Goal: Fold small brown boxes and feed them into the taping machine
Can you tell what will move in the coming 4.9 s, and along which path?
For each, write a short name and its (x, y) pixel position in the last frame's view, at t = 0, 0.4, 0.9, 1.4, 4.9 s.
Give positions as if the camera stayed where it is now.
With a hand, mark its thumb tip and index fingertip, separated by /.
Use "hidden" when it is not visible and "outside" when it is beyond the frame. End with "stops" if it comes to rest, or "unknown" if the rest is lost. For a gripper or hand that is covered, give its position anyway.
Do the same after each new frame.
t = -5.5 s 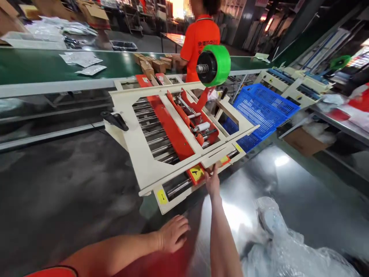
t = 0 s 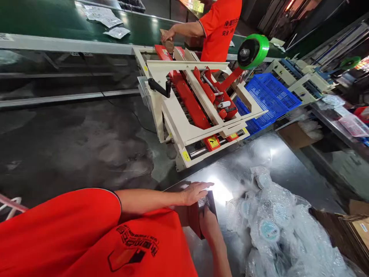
small brown cardboard box: (201, 214) (205, 218) (205, 216) (208, 216) (167, 43)
bubble-wrapped round item: (202, 203) (201, 217) hidden hidden hidden
left hand: (206, 193)/(212, 188) (202, 215)/(202, 213) (209, 220)/(216, 186) (208, 210)/(212, 194) unknown
right hand: (203, 212)/(200, 209) (208, 226)/(227, 218) (211, 231)/(209, 213) (197, 223)/(212, 215) unknown

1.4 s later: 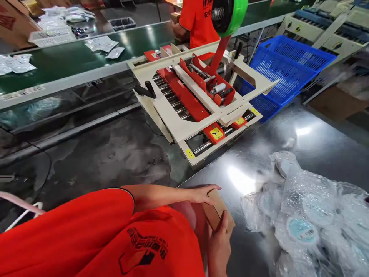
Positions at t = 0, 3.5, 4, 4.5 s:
small brown cardboard box: (219, 213) (153, 43) stops

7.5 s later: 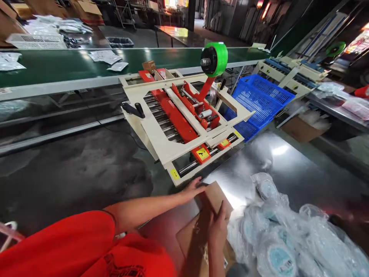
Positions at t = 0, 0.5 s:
left hand: (201, 193)/(201, 182) (195, 221)/(202, 209)

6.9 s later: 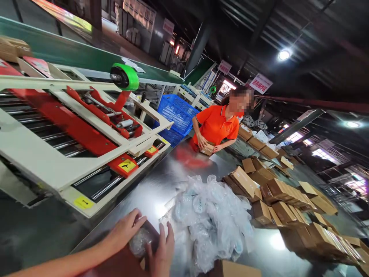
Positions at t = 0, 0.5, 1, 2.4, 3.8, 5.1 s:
small brown cardboard box: (140, 248) (138, 247) (143, 252) (126, 253) (144, 159) hidden
left hand: (139, 224)/(142, 226) (137, 269)/(148, 250) (143, 260)/(149, 212) (98, 274)/(121, 208) (121, 221)/(125, 219) (149, 236)/(146, 228)
right hand: (148, 245)/(159, 222) (143, 256)/(142, 233) (136, 270)/(148, 248) (134, 271)/(157, 234) (136, 166)/(146, 159) (192, 238)/(190, 229)

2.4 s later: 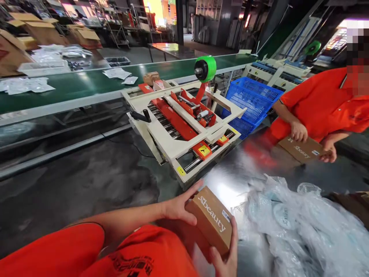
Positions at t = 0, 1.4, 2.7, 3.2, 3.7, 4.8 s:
small brown cardboard box: (210, 222) (217, 146) hidden hidden hidden hidden
small brown cardboard box: hidden hidden (236, 236) (221, 216) (221, 205) (207, 203)
left hand: (195, 227)/(203, 183) (201, 191)/(204, 191) (227, 218)/(222, 209) (212, 192)/(215, 181) (212, 184)/(212, 187) (210, 195)/(205, 176)
right hand: (217, 242)/(233, 220) (211, 151)/(218, 145) (276, 250)/(270, 236) (254, 217)/(249, 210) (237, 203)/(248, 202) (216, 210)/(214, 200)

